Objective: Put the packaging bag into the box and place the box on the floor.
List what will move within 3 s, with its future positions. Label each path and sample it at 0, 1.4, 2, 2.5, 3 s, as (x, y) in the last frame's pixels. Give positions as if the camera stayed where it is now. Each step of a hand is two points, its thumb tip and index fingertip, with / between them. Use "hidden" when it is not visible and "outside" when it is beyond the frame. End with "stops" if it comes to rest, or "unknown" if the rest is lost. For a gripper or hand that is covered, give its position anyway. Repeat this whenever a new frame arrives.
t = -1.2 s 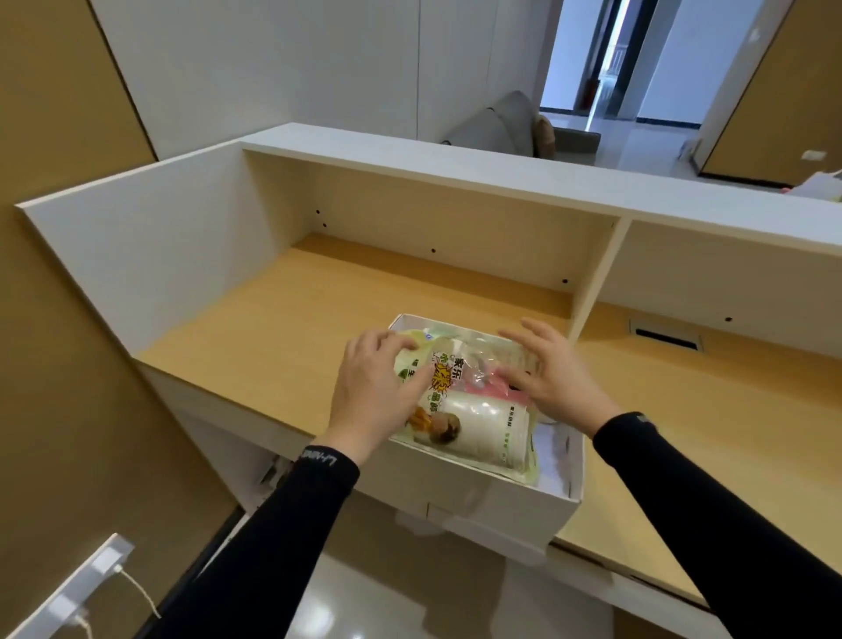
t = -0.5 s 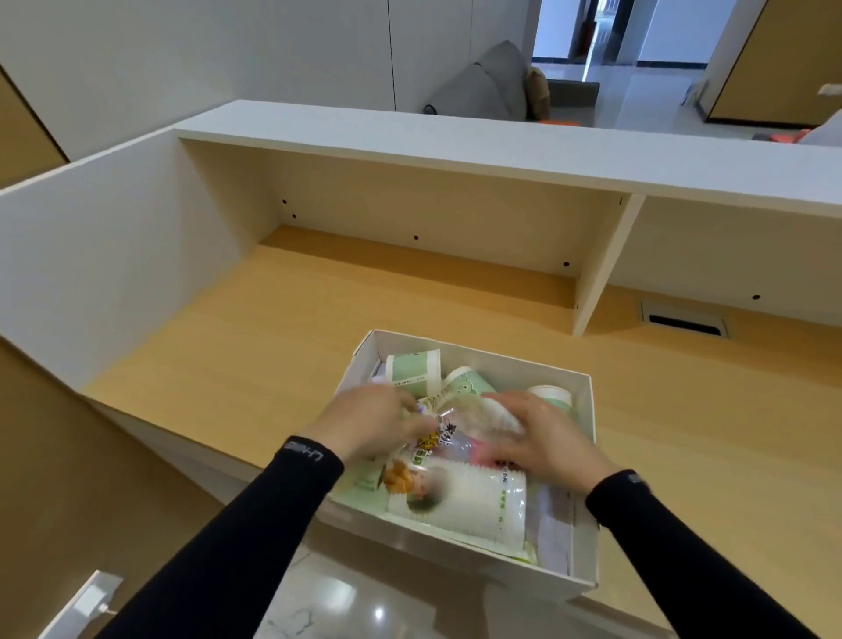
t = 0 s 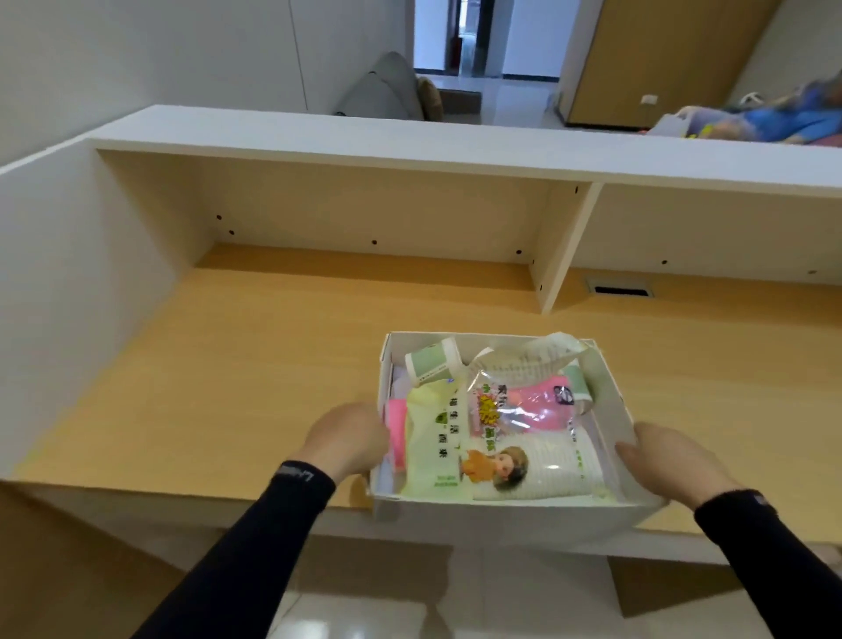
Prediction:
plastic packaging bag of paper cups: (500, 428) outside outside (335, 632) (339, 625)
white cardboard box: (507, 432) outside outside (338, 625) (342, 618)
left hand: (376, 429)/(373, 451) outside outside (273, 617)/(270, 633) (283, 636)/outside
right hand: (614, 441)/(624, 451) outside outside outside outside

